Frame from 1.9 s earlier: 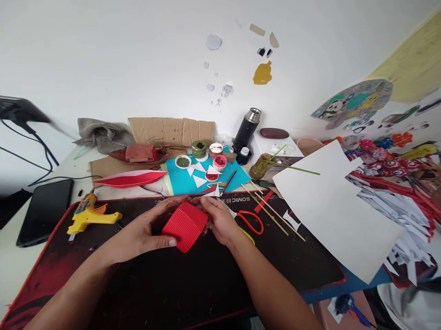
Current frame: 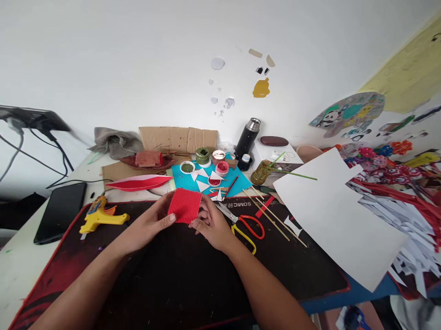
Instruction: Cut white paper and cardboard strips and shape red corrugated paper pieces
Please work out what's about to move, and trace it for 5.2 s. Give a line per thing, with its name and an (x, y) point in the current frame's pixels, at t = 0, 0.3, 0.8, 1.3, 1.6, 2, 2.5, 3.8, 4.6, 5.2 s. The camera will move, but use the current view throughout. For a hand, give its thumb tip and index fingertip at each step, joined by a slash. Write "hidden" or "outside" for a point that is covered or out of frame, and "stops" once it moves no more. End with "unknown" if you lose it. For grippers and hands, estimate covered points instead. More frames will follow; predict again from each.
red corrugated paper piece with white back: (185, 206) (181, 209) (178, 213) (176, 215) (174, 217) (176, 220) (183, 212) (184, 208) (190, 214) (190, 214)
left hand: (179, 212)/(182, 191) (176, 222)/(176, 183) (173, 232)/(177, 186) (176, 232)/(185, 196) (176, 234)/(184, 199) (177, 235)/(185, 202) (178, 223)/(192, 200) (188, 213)/(189, 207) (193, 216)/(196, 208) (192, 214)/(193, 210)
right hand: (187, 221)/(194, 194) (183, 226)/(190, 197) (179, 232)/(187, 199) (179, 233)/(186, 199) (189, 218)/(190, 197) (188, 218)/(188, 200) (201, 203)/(194, 209) (191, 213)/(189, 218) (191, 215)/(188, 213) (191, 215)/(188, 213)

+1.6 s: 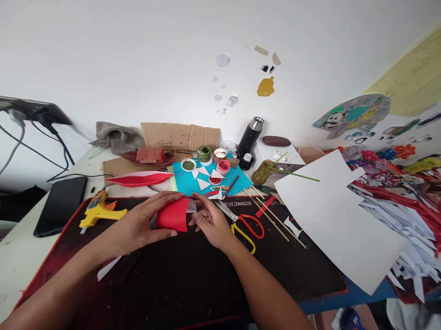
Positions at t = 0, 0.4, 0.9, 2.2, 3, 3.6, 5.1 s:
red corrugated paper piece with white back: (174, 214) (176, 217) (183, 210) (185, 206) (190, 211) (190, 211) (194, 207)
left hand: (176, 231)/(184, 197) (177, 233)/(186, 199) (178, 220)/(192, 198) (188, 210)/(189, 205) (193, 213)/(196, 206) (192, 212)/(193, 207) (194, 219)/(195, 219)
right hand: (189, 216)/(190, 195) (188, 216)/(189, 198) (202, 201)/(194, 207) (191, 210)/(189, 215) (191, 213)/(188, 210) (191, 212)/(188, 211) (199, 204)/(195, 210)

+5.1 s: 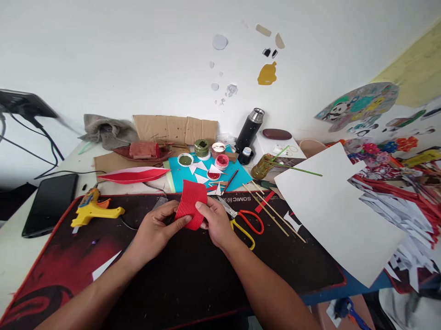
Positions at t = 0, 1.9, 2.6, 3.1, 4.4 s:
red corrugated paper piece with white back: (192, 204) (167, 240) (174, 240) (171, 234) (184, 209)
right hand: (196, 202)/(193, 207) (180, 223)/(182, 229) (183, 223)/(185, 231) (186, 216)/(188, 225) (190, 206)/(187, 215)

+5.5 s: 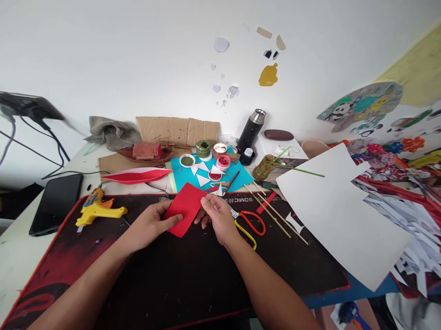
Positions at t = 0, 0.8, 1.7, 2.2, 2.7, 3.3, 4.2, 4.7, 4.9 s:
red corrugated paper piece with white back: (184, 210) (184, 208) (181, 205) (190, 207) (187, 198) (189, 203) (191, 206) stops
left hand: (187, 220)/(187, 211) (189, 219)/(189, 212) (170, 211)/(169, 204) (170, 206)/(172, 202) (164, 196)/(160, 206) (166, 196)/(163, 205) (173, 200)/(173, 206) stops
right hand: (200, 198)/(201, 206) (199, 198)/(199, 210) (208, 193)/(201, 205) (214, 189)/(205, 198) (213, 188)/(209, 203) (213, 189)/(207, 201) (207, 191)/(204, 205) stops

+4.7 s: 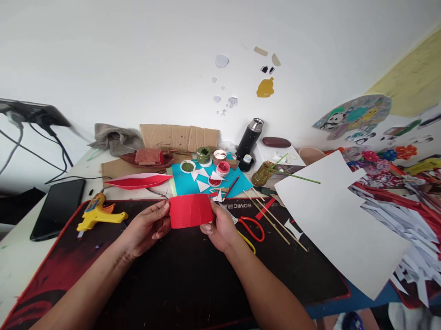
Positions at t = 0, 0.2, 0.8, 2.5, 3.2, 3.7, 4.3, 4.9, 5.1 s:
red corrugated paper piece with white back: (191, 211) (192, 211) (191, 210) (193, 222) (187, 203) (181, 205) stops
left hand: (173, 205)/(170, 213) (174, 206)/(174, 212) (174, 205)/(172, 210) (180, 230)/(186, 195) (181, 213)/(177, 184) (175, 205)/(177, 188) (171, 198)/(172, 203) (175, 205)/(174, 211) (178, 207)/(179, 215)
right hand: (208, 195)/(204, 210) (207, 196)/(204, 212) (208, 195)/(204, 211) (200, 201)/(190, 215) (198, 209)/(199, 191) (187, 218)/(195, 194) (183, 225)/(191, 196) (195, 209)/(191, 218) (196, 207)/(195, 219)

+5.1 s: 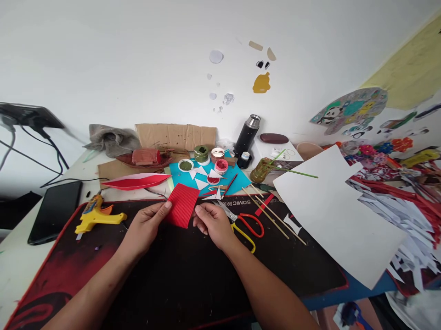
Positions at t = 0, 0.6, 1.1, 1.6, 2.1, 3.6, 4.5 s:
red corrugated paper piece with white back: (181, 205) (185, 208) (183, 215) (183, 216) (185, 214) stops
left hand: (177, 206)/(178, 214) (175, 204)/(178, 200) (173, 204)/(174, 198) (177, 208)/(176, 200) (176, 206)/(176, 197) (182, 218)/(183, 211) (187, 221)/(188, 214)

